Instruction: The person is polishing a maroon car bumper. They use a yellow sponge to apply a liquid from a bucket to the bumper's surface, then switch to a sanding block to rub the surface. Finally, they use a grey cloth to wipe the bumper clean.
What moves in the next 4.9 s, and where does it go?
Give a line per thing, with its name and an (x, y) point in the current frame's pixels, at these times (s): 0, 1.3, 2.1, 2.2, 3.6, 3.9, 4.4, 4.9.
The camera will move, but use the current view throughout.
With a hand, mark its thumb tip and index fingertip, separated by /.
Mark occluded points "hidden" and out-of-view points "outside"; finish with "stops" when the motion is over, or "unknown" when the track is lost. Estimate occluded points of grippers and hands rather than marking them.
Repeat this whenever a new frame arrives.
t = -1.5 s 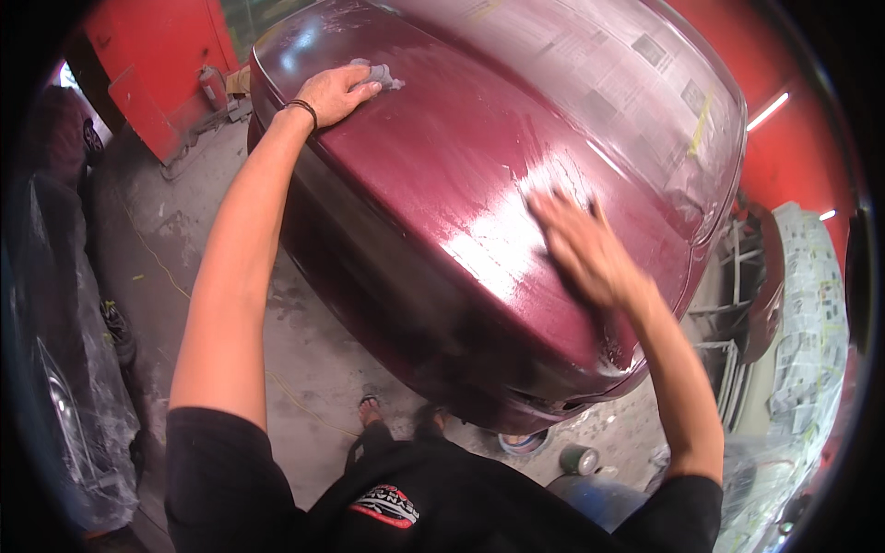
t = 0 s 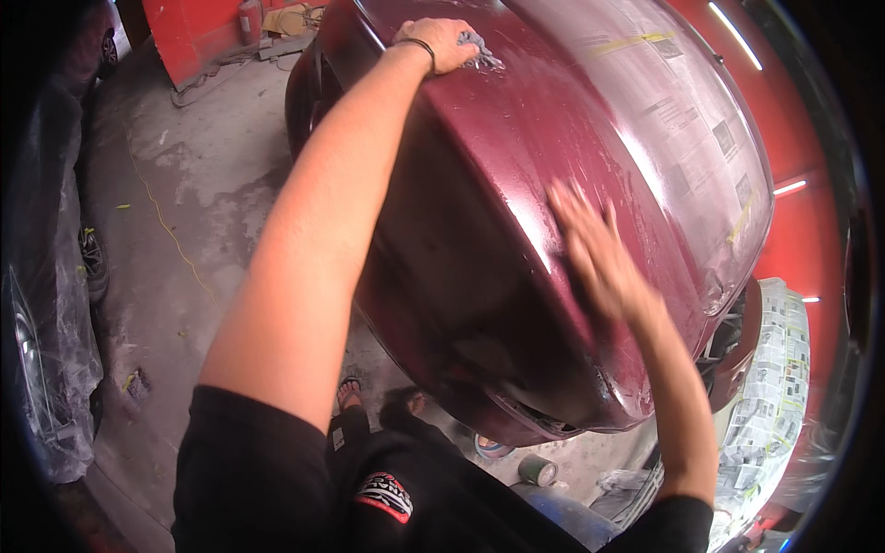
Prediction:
grey cloth: (478, 51) (457, 32) (475, 41) (473, 39) (460, 28) (469, 31) (469, 31) (461, 31)
left hand: (474, 49)/(467, 33) (478, 39)/(469, 26) (491, 44)/(485, 37) (490, 44)/(484, 36) (458, 43)/(452, 24) (459, 51)/(455, 26) (450, 46)/(447, 20) (443, 39)/(441, 14)
right hand: (571, 239)/(555, 195) (516, 122)/(506, 102) (512, 92)/(507, 79) (511, 83)/(508, 72) (575, 108)/(576, 95) (680, 292)/(683, 275) (562, 124)/(565, 105) (696, 356)/(694, 342)

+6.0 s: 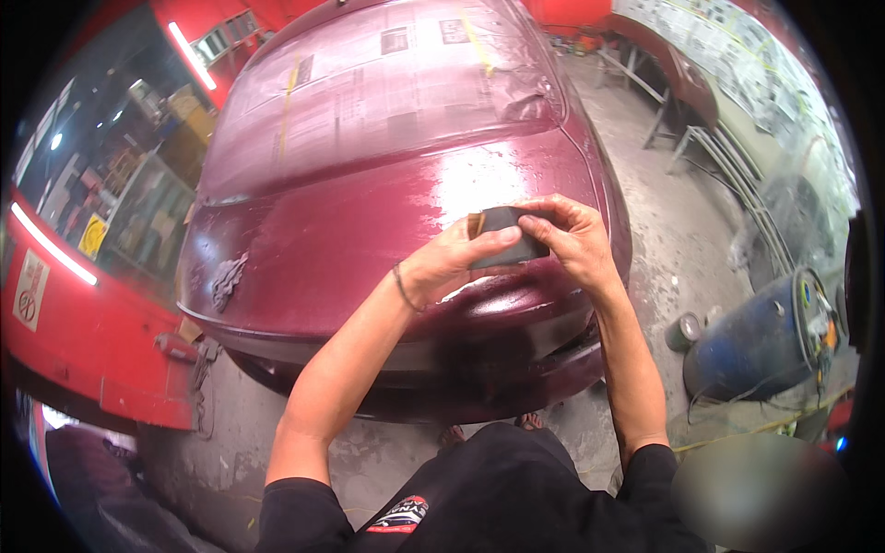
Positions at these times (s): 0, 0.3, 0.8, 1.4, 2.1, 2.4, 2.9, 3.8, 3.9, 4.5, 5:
black and yellow sanding block: (506, 235) (501, 262) hidden hidden hidden hidden hidden (333, 191) (333, 191) (364, 172) (364, 188)
left hand: (517, 227)/(532, 213) (498, 265)/(528, 238) (533, 224)/(544, 190) (545, 219)/(546, 186) (550, 155)/(536, 127) (573, 216)/(568, 184) (360, 193)/(350, 174) (264, 227)/(269, 216) (281, 210)/(282, 199) (381, 189)/(368, 162) (360, 204)/(335, 179)
right hand: (530, 222)/(522, 204) (618, 213)/(619, 199) (626, 247)/(622, 233) (587, 220)/(596, 196) (582, 229)/(586, 203) (597, 220)/(601, 200) (589, 215)/(602, 191) (590, 211)/(601, 192) (591, 212)/(602, 193) (584, 206)/(593, 187) (514, 249)/(516, 223)

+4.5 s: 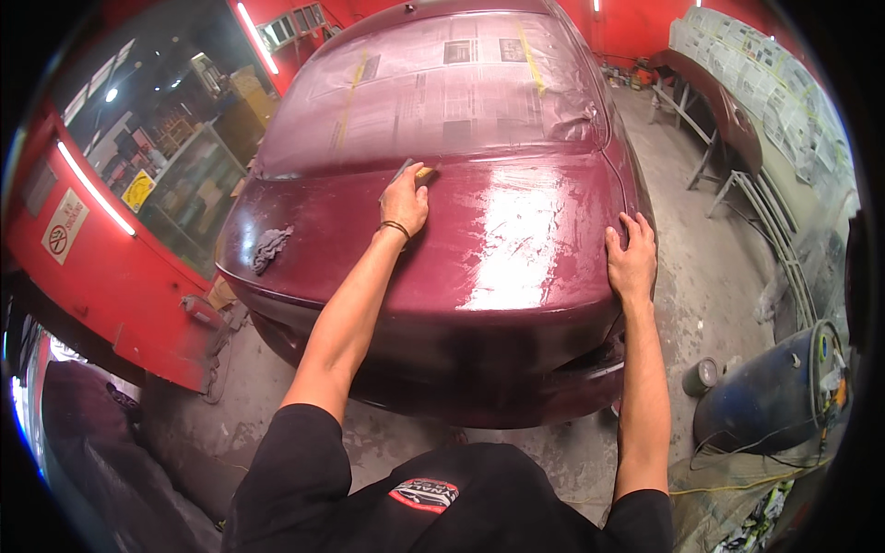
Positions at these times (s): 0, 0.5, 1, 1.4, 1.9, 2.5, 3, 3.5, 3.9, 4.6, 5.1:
grey cloth: (271, 247) (271, 247) (271, 247) (271, 247) (271, 247) (271, 247) (271, 247) (275, 217) (274, 208) (273, 196) (252, 203)
black and yellow sanding block: (413, 173) (412, 187) (435, 231) (335, 253) (316, 256) (322, 221) (326, 186) (361, 239) hidden hidden hidden
left hand: (427, 190)/(419, 164) (406, 201)/(386, 175) (394, 235)/(403, 232) (323, 285)/(319, 264) (296, 251)/(302, 250) (308, 225)/(307, 217) (292, 226)/(283, 217) (292, 217)/(281, 208) (349, 178)/(345, 164) (287, 191)/(281, 178) (304, 432)/(308, 437)
right hand: (613, 231)/(624, 214) (541, 260)/(547, 237) (438, 246)/(457, 203) (326, 256)/(342, 232) (306, 241)/(314, 235) (309, 227)/(319, 205) (321, 191)/(322, 182) (357, 250)/(339, 223) (333, 237)/(315, 224) (291, 261)/(289, 247) (249, 244)/(247, 234)

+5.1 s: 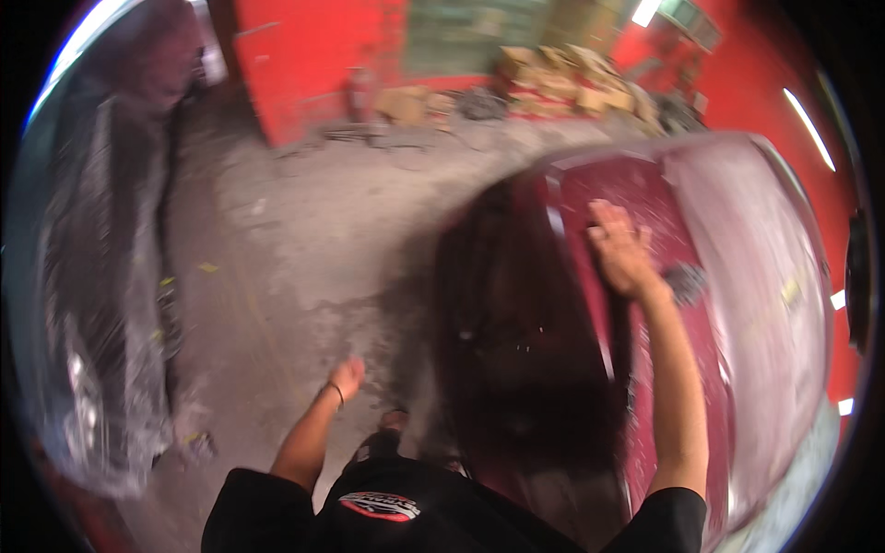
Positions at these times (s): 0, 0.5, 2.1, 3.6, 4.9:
left hand: (367, 373)/(364, 376) (287, 498)/(283, 502) outside (711, 237)/(726, 236) (700, 214)/(714, 209)
right hand: (610, 253)/(611, 227) (620, 203)/(627, 189) (594, 227)/(626, 216) (686, 378)/(694, 399) (671, 302)/(688, 326)

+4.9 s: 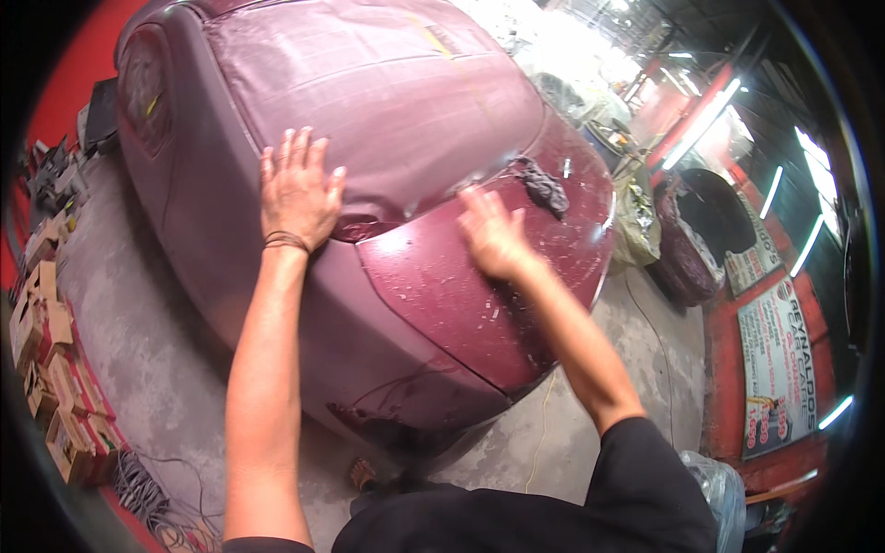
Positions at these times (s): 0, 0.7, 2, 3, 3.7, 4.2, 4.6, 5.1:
black and yellow sanding block: hidden (510, 312) hidden hidden (510, 376) hidden hidden hidden
left hand: (336, 170)/(320, 138) (339, 173)/(321, 138) (312, 165)/(301, 134) (344, 160)/(326, 128) (347, 160)/(320, 131) (347, 158)/(324, 128) (345, 162)/(323, 132) (334, 163)/(316, 135)
right hand: (464, 221)/(469, 193) (512, 347)/(511, 304) (547, 339)/(541, 305) (497, 349)/(475, 316) (516, 396)/(495, 363) (456, 351)/(435, 312) (397, 277)/(383, 239) (425, 246)/(421, 211)

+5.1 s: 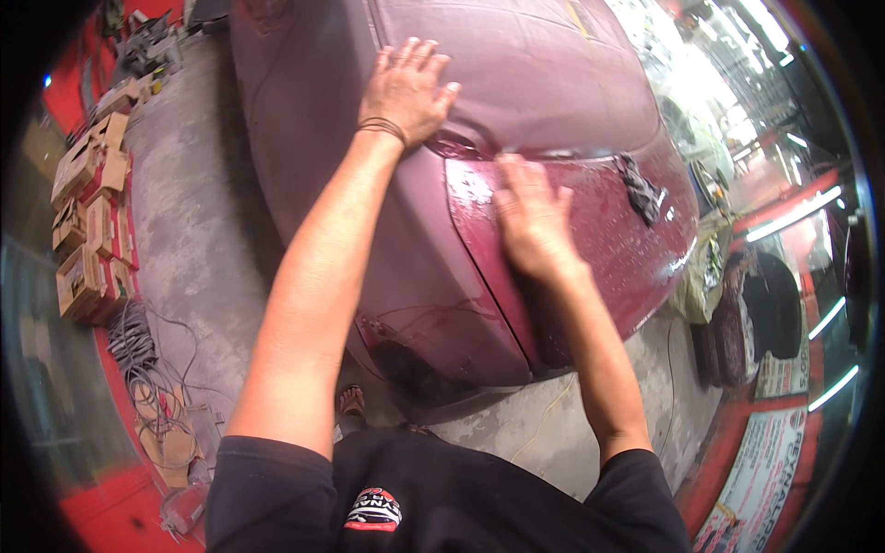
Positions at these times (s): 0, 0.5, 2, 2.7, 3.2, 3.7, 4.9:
black and yellow sanding block: hidden hidden hidden (670, 272) hidden hidden (517, 366)
left hand: (453, 85)/(442, 54) (451, 84)/(443, 54) (633, 243)/(632, 212) (638, 244)/(639, 218) (636, 242)/(637, 216) (636, 242)/(635, 215) (659, 249)/(655, 219)
right hand: (512, 197)/(519, 164) (598, 207)/(610, 190) (630, 304)/(644, 281) (667, 273)/(666, 267) (622, 303)/(642, 289) (578, 350)/(608, 325) (495, 382)/(537, 357)

